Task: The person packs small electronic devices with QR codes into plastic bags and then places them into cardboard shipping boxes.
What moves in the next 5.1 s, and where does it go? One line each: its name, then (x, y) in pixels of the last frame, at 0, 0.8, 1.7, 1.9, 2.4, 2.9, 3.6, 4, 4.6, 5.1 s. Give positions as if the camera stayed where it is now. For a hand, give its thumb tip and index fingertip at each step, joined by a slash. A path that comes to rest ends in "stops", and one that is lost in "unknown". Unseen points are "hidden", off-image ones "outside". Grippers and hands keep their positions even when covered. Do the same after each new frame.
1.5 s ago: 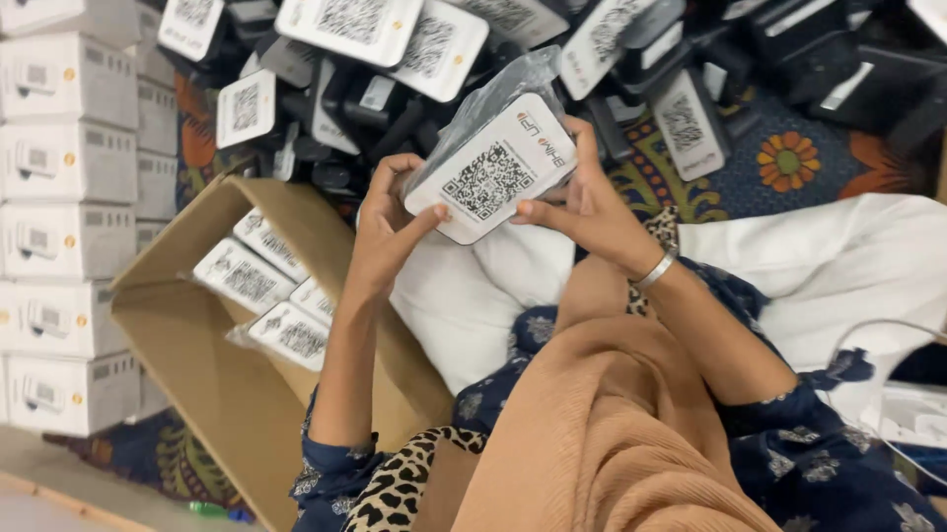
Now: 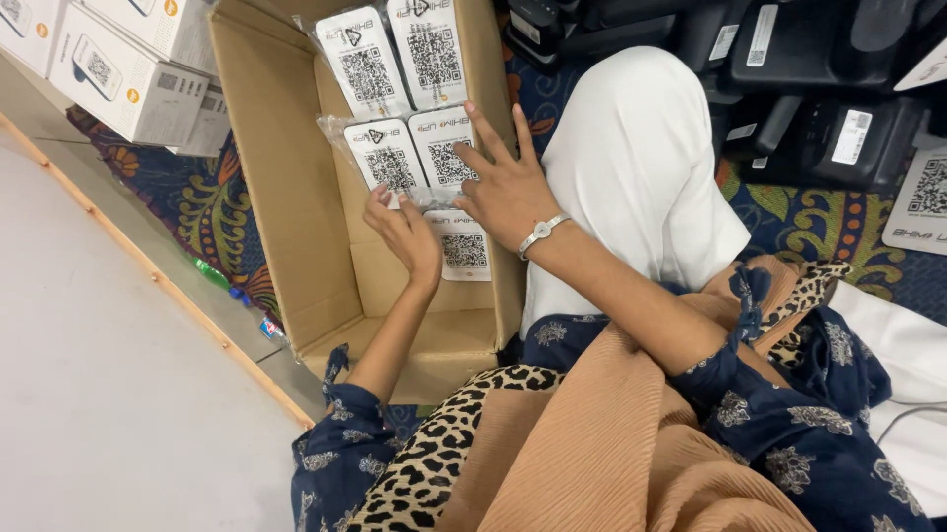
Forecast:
left hand: (406, 198)/(389, 187) outside outside outside outside outside outside outside outside outside
right hand: (458, 210)/(473, 199) outside outside outside outside outside outside outside outside outside

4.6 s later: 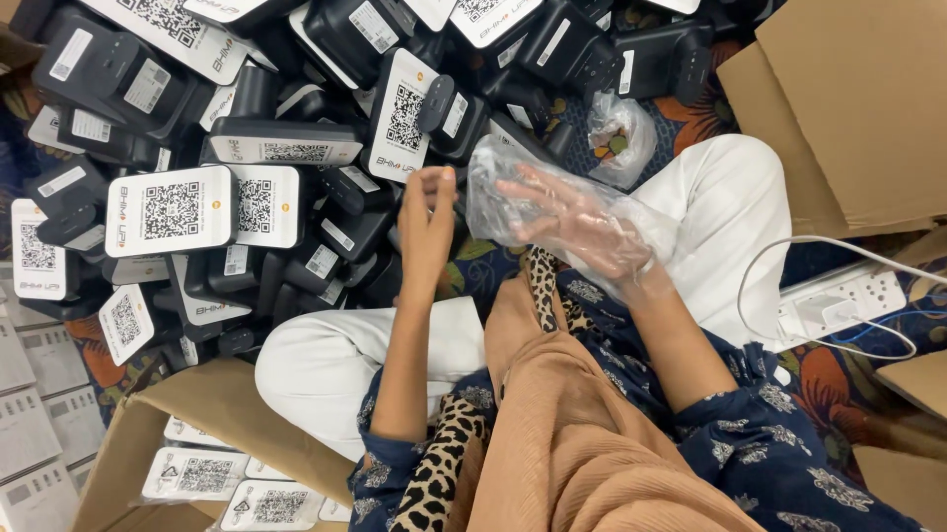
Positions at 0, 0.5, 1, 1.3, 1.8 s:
clear plastic bag: (555, 214) (561, 263) (465, 193) (438, 192) (427, 213)
left hand: (447, 174)/(444, 174) (496, 197)/(496, 200) (362, 168)/(359, 180) (405, 155)/(350, 140) (525, 224)/(543, 167)
right hand: (588, 221)/(521, 171) (545, 242)/(493, 197) (611, 208)/(575, 138) (599, 206)/(563, 144) (572, 190)/(547, 162)

